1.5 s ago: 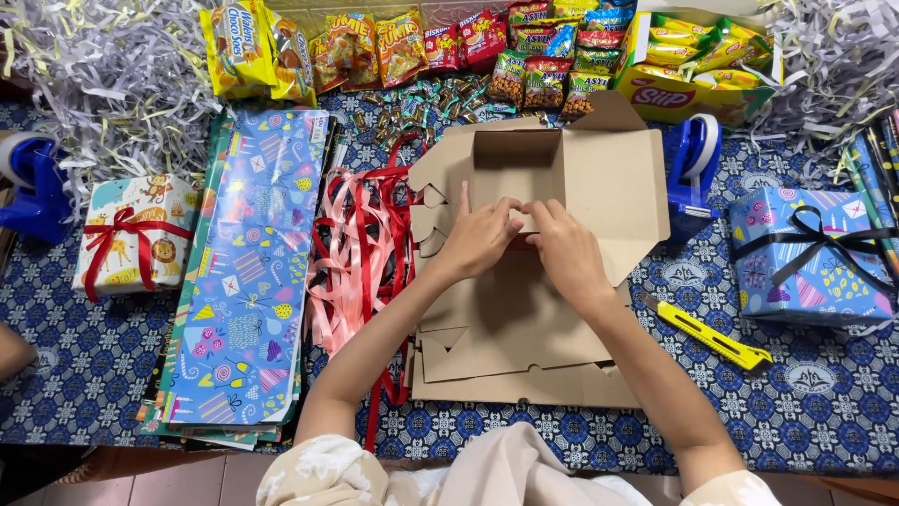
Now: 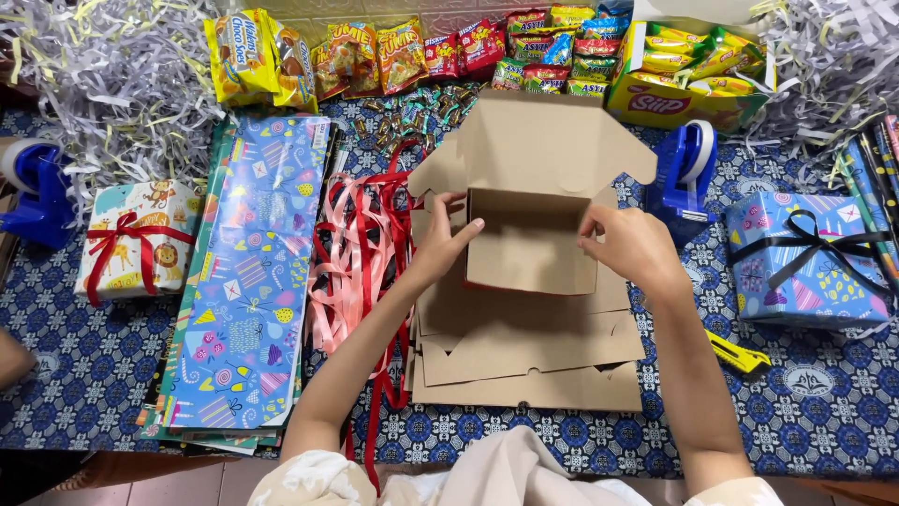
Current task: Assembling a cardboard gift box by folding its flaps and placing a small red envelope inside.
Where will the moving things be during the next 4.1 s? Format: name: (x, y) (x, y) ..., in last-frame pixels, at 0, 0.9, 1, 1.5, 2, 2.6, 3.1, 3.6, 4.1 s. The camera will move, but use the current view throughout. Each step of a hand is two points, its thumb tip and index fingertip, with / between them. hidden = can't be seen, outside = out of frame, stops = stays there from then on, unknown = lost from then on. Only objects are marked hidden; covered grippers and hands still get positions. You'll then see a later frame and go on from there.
brown cardboard gift box: (530, 232) (513, 237) (513, 237) (515, 235) (515, 237) stops
left hand: (484, 222)/(462, 195) (472, 244)/(469, 200) (467, 244)/(468, 199) (460, 238)/(468, 194) stops
right hand: (585, 243)/(588, 236) (551, 221)/(555, 208) (549, 217)/(548, 191) (557, 199)/(549, 187) (572, 194)/(549, 186) (724, 110)/(709, 101) (727, 132)/(774, 90) (723, 136)/(765, 118) (743, 133)/(775, 117)

